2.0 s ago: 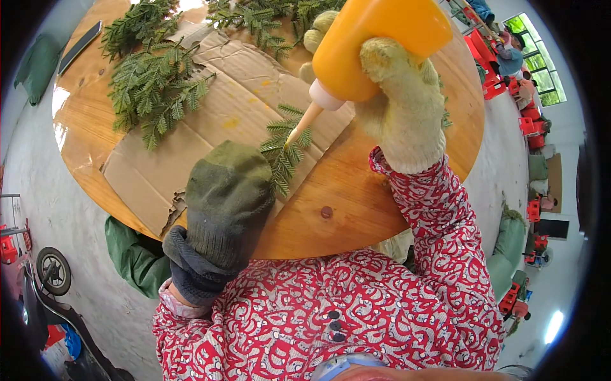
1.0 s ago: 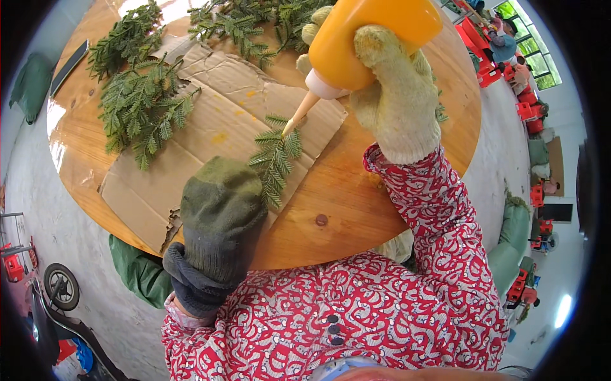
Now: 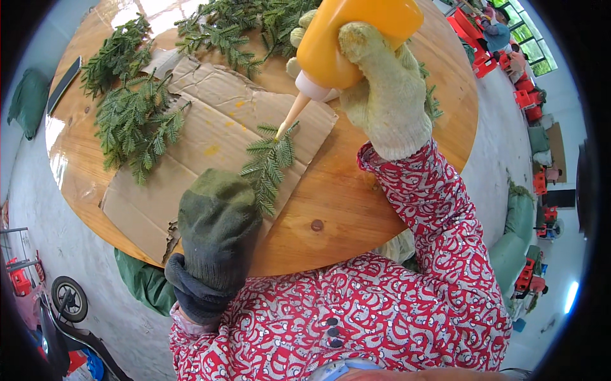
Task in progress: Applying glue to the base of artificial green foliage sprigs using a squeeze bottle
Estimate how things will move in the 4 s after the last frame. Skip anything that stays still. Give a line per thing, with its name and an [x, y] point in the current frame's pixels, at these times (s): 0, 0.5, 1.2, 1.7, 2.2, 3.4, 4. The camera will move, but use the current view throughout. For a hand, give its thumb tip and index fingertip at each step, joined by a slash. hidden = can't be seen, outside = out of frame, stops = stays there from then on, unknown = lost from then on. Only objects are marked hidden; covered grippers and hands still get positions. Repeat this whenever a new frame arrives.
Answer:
orange squeeze glue bottle: [347, 40] [350, 36] [360, 34] [354, 36] [360, 37] [366, 37] [364, 28]
right hand: [360, 30]/[334, 4] [356, 25]/[338, 7] [373, 25]/[349, 8] [363, 26]/[338, 9] [369, 25]/[352, 16] [376, 22]/[360, 20] [387, 7]/[358, 5]

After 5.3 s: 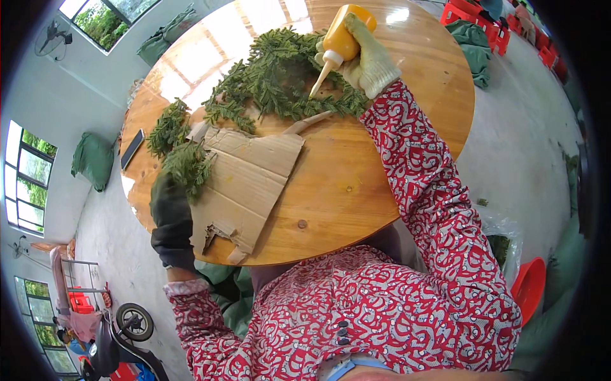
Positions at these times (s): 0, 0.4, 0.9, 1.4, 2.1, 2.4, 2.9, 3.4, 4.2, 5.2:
orange squeeze glue bottle: [346, 36] [361, 36] [359, 36] [357, 38] [336, 47] [316, 63] [306, 83] [297, 92] [295, 88] [291, 104]
green artificial fir sprig: [236, 117] [236, 117] [238, 110] [237, 110] [259, 161] [265, 174] [275, 172] [278, 173] [275, 173] [279, 171]
left hand: [175, 189]/[173, 182] [234, 144]/[233, 141] [255, 127]/[254, 128] [250, 128]/[251, 128] [239, 199]/[243, 185] [249, 225]/[254, 209] [267, 200]/[268, 184] [271, 208]/[274, 191] [271, 207]/[268, 186] [274, 217]/[279, 196]
right hand: [350, 19]/[338, 24] [368, 19]/[355, 23] [365, 20]/[354, 26] [362, 22]/[350, 28] [339, 32]/[329, 36] [316, 50]/[306, 52] [302, 71]/[293, 70] [291, 92]/[284, 74] [287, 84]/[281, 71] [289, 85]/[278, 70]

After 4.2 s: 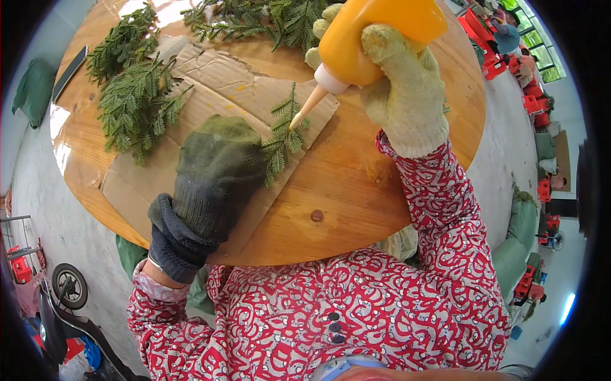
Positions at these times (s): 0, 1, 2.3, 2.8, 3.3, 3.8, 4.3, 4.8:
orange squeeze glue bottle: [370, 36] [370, 56] [372, 57] [379, 51] [391, 43] [389, 42] [394, 35] [391, 33]
left hand: [250, 173]/[255, 146] [254, 187]/[268, 161] [254, 190]/[270, 162] [254, 188]/[266, 162] stops
right hand: [375, 28]/[351, 3] [405, 39]/[361, 3] [426, 35]/[354, 7] [434, 23]/outside [447, 20]/outside [417, 20]/outside [416, 19]/outside [414, 15]/outside

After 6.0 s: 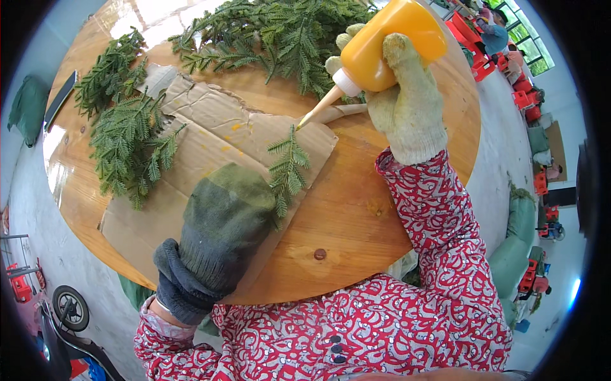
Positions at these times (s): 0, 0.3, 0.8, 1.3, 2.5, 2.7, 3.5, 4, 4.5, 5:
orange squeeze glue bottle: [388, 48] [380, 45] [388, 27] [407, 25] [404, 31] [400, 30] [371, 44] [373, 51] stops
green artificial fir sprig: [288, 171] [285, 165] [258, 151] [124, 130] hidden hidden hidden hidden hidden hidden
green artificial fir sprig: hidden hidden hidden hidden [225, 40] [201, 107] [269, 164] [263, 154] [267, 161] [258, 143]
left hand: [257, 224]/[267, 200] [256, 220]/[266, 195] [240, 196]/[246, 184] [94, 169]/[93, 152] [213, 75]/[220, 66] [173, 121]/[185, 102] [243, 219]/[251, 190] [246, 207]/[253, 188] [240, 198]/[244, 173] [251, 201]/[263, 176]
right hand: [396, 40]/[375, 20] [392, 34]/[376, 23] [408, 15]/[381, 8] [429, 16]/[404, 8] [426, 21]/[401, 16] [421, 21]/[396, 15] [397, 28]/[361, 20] [398, 35]/[359, 24] stops

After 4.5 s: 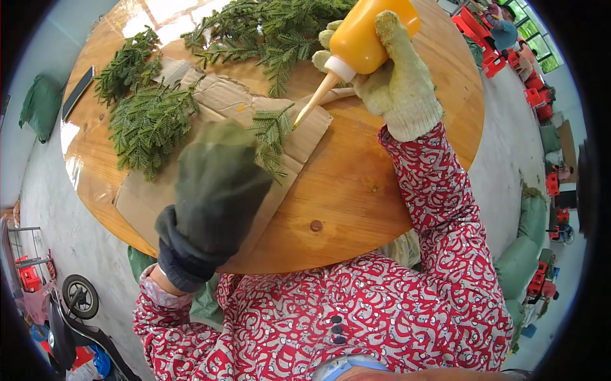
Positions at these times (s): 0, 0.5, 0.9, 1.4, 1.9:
orange squeeze glue bottle: [368, 34] [367, 35] [365, 38] [360, 44] [349, 58]
green artificial fir sprig: [272, 138] [264, 123] [258, 150] [284, 159] [288, 157]
left hand: [246, 173]/[250, 149] [258, 178]/[269, 153] [225, 196]/[239, 170] [257, 205]/[261, 177] [265, 209]/[270, 182]
right hand: [389, 22]/[355, 14] [387, 20]/[354, 13] [392, 15]/[353, 13] [382, 21]/[342, 22] [384, 38]/[334, 22]

